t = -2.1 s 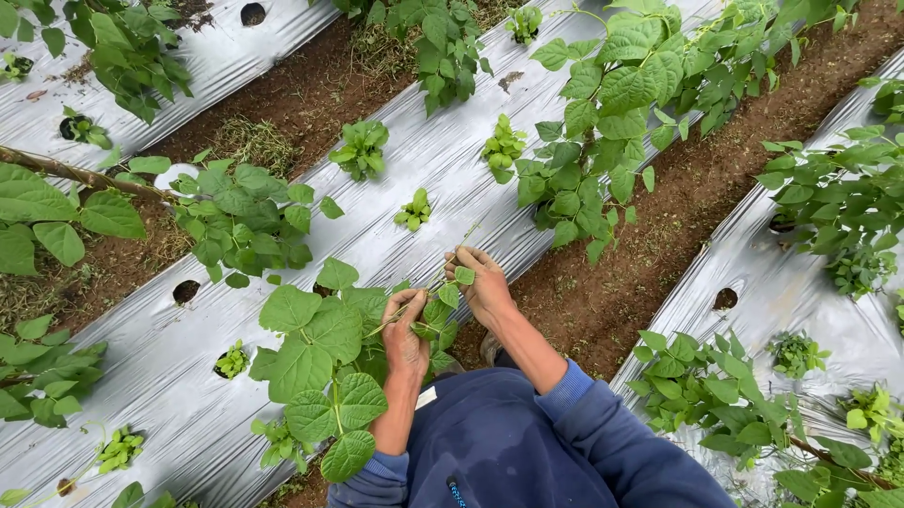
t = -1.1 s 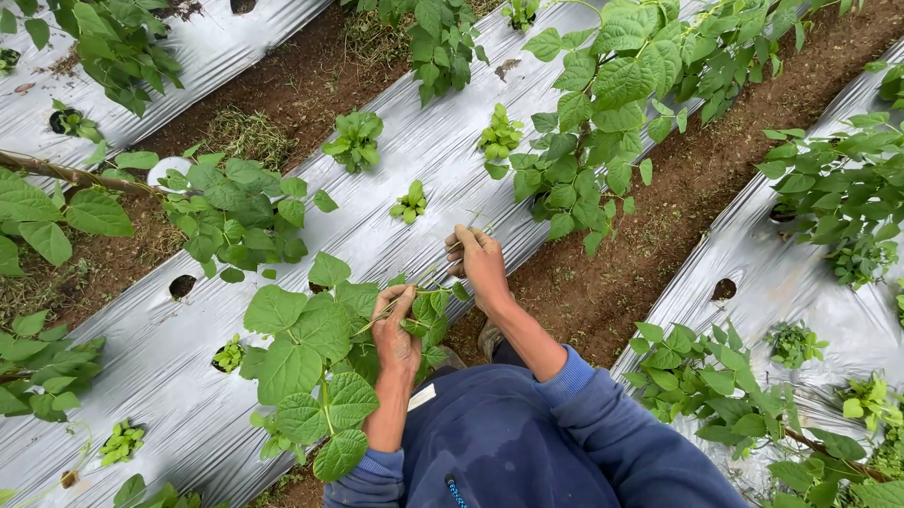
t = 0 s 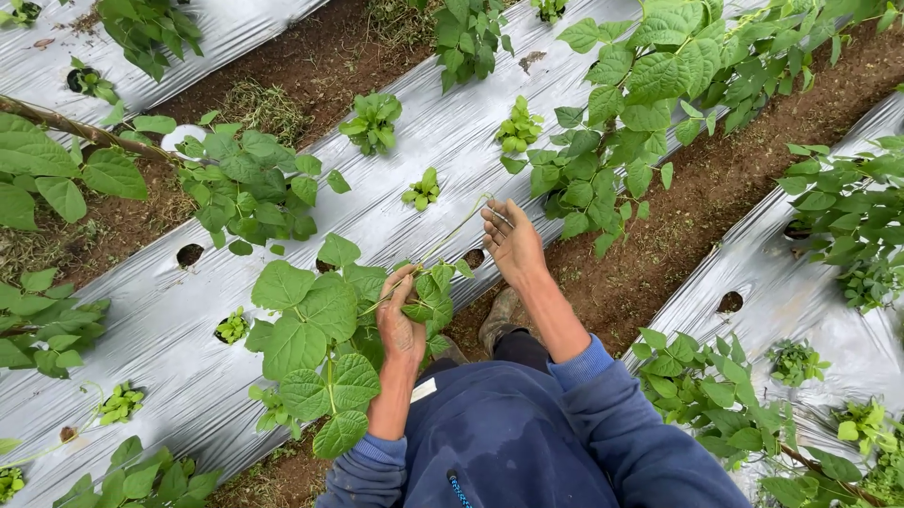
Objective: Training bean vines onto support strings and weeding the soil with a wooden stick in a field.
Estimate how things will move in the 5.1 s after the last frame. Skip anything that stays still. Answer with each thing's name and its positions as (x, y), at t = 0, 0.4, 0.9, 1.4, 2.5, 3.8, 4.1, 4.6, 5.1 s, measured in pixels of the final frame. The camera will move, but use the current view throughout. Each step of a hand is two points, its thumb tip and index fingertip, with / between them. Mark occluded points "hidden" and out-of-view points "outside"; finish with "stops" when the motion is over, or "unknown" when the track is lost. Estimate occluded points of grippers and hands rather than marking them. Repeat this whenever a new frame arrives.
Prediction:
bean vine with broad leaves and a thin tip: (424, 265) (413, 271) (409, 285) (409, 285) hidden hidden hidden hidden hidden
left hand: (406, 281)/(406, 272) (392, 289)/(393, 270) (421, 370)/(426, 352) (428, 490)/(426, 478) outside outside outside outside outside
right hand: (512, 201)/(491, 203) (520, 215)/(504, 214) (502, 281)/(494, 283) (431, 364)/(433, 361) outside outside outside outside outside

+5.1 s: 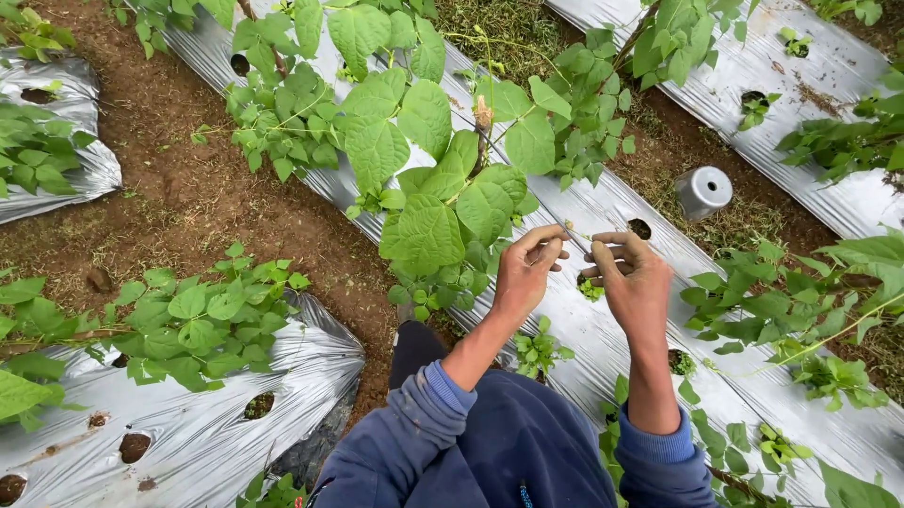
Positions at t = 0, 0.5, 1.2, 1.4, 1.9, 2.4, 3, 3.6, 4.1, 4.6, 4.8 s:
short thin bean vine shoot: (569, 234) (566, 248) (562, 259) (565, 253) (567, 235) (530, 235) hidden hidden hidden hidden hidden
long branching bean vine: (395, 78) (395, 78) (395, 78) (395, 78) (395, 78) (395, 78) (395, 78) (389, 71) (372, 63) (394, 59) (377, 54)
left hand: (559, 242)/(565, 232) (564, 251)/(563, 245) (555, 268)/(550, 266) (559, 257)/(556, 253) (557, 241)/(547, 217) (491, 267)/(493, 259) (365, 171)/(373, 169) (284, 36)/(290, 39) (316, 5)/(317, 3) outside (268, 2)/outside
right hand: (595, 243)/(595, 237) (580, 256)/(575, 262) (574, 253)/(565, 249) (578, 254)/(568, 245) (577, 243)/(573, 241) (560, 245)/(553, 252) (542, 148)/(539, 138) (357, 93)/(367, 84) (345, 94)/(342, 77) (349, 84)/(343, 58) (348, 71)/(348, 41)

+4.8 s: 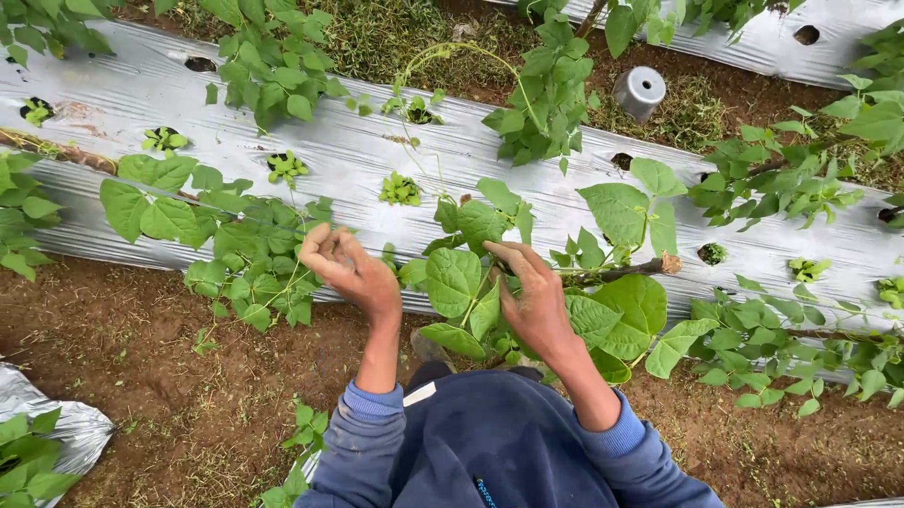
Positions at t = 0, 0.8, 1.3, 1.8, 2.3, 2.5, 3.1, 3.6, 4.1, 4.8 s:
long branching bean vine: (449, 205) (398, 259) (367, 301) (349, 309) (332, 295) (346, 279) (343, 298) (304, 329) (284, 246) (364, 220)
left hand: (343, 235)/(325, 229) (378, 252)/(373, 251) (361, 306)/(349, 317) (335, 320)/(329, 332) (326, 310)/(325, 314) (339, 290)/(329, 293) (175, 397)/(170, 385) (125, 354)/(138, 313) (102, 250)/(107, 209) unknown
right hand: (499, 269)/(483, 242) (499, 288)/(479, 268) (496, 296)/(487, 260) (498, 280)/(485, 239) (620, 284)/(608, 252) (443, 279)/(412, 235) (357, 312)/(338, 301) (372, 333)/(353, 323) (369, 271)/(353, 248) (389, 222)/(386, 225)

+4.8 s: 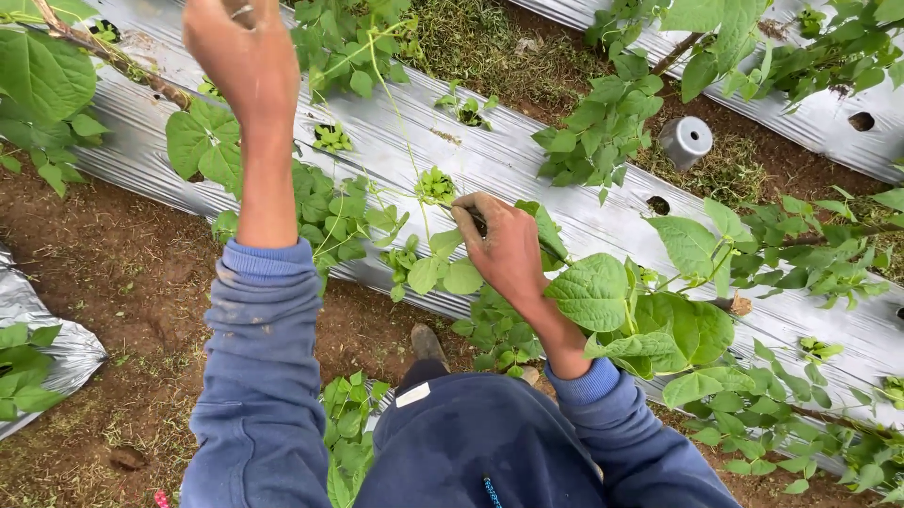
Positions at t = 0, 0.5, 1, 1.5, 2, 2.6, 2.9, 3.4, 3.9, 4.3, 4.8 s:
long branching bean vine: (421, 205) (403, 201) (402, 200) (385, 216) (352, 206) (315, 159) (263, 123) (353, 103) (327, 151) (289, 157) (277, 187)
right hand: (459, 211)/(455, 213) (453, 220)/(439, 217) (451, 237)/(438, 234) (439, 236)/(434, 235) (419, 177)/(410, 175) (171, 68)/(240, 171) (218, 89)/(205, 74) (296, 58)/(299, 49) (316, 116)/(331, 125) (280, 148)/(311, 157) (245, 195)/(261, 195)

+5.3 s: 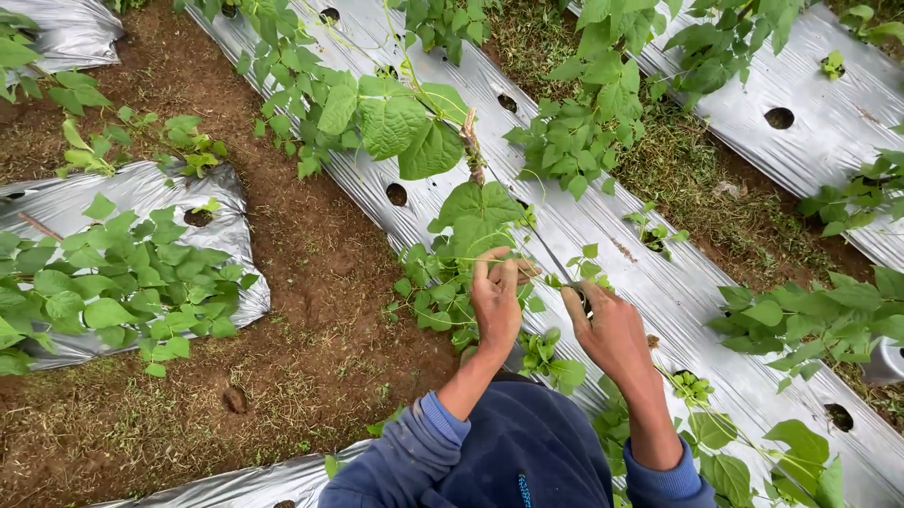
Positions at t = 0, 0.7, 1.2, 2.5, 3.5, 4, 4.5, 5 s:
long branching bean vine: (544, 279) (578, 200) (579, 178) (531, 209) (516, 221) (509, 222) (526, 225) (522, 191)
left hand: (512, 260)/(510, 252) (600, 211)/(606, 211) (605, 211)/(604, 218) (505, 193)/(508, 192) (484, 234)/(490, 232) (477, 246)/(492, 254) (513, 244)/(520, 246) (498, 162)/(482, 156)
right hand: (566, 295)/(571, 297) (588, 234)/(614, 174) (568, 183)/(573, 174) (522, 182)/(532, 218) (518, 206)/(521, 223) (516, 206)/(525, 225) (514, 213)/(507, 216) (531, 200)/(521, 219)

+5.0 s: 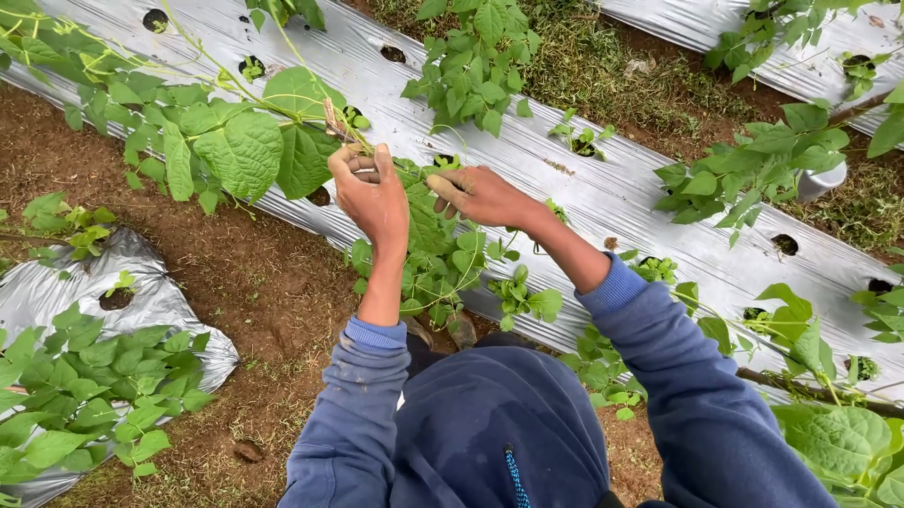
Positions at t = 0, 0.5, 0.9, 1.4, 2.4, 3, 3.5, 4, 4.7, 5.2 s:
long branching bean vine: (417, 172) (426, 176) (425, 168) (442, 178) (441, 191) (438, 194) (435, 193) (447, 183) (382, 175) hidden
left hand: (379, 150)/(359, 150) (360, 158)/(354, 173) (335, 153)/(334, 151) (377, 125)/(372, 119) (351, 147)/(361, 149) (348, 159)/(354, 154) (324, 171)/(329, 158) (321, 175)/(311, 165) (282, 369)/(288, 366) (184, 375)/(191, 369)
right hand: (429, 181)/(428, 200) (534, 154)/(516, 162) (529, 185)/(518, 180) (493, 219)/(487, 218) (491, 227)/(484, 223) (486, 233)/(480, 226) (486, 228)/(479, 219) (485, 223)/(488, 197) (357, 202)/(344, 193) (159, 139)/(179, 84)

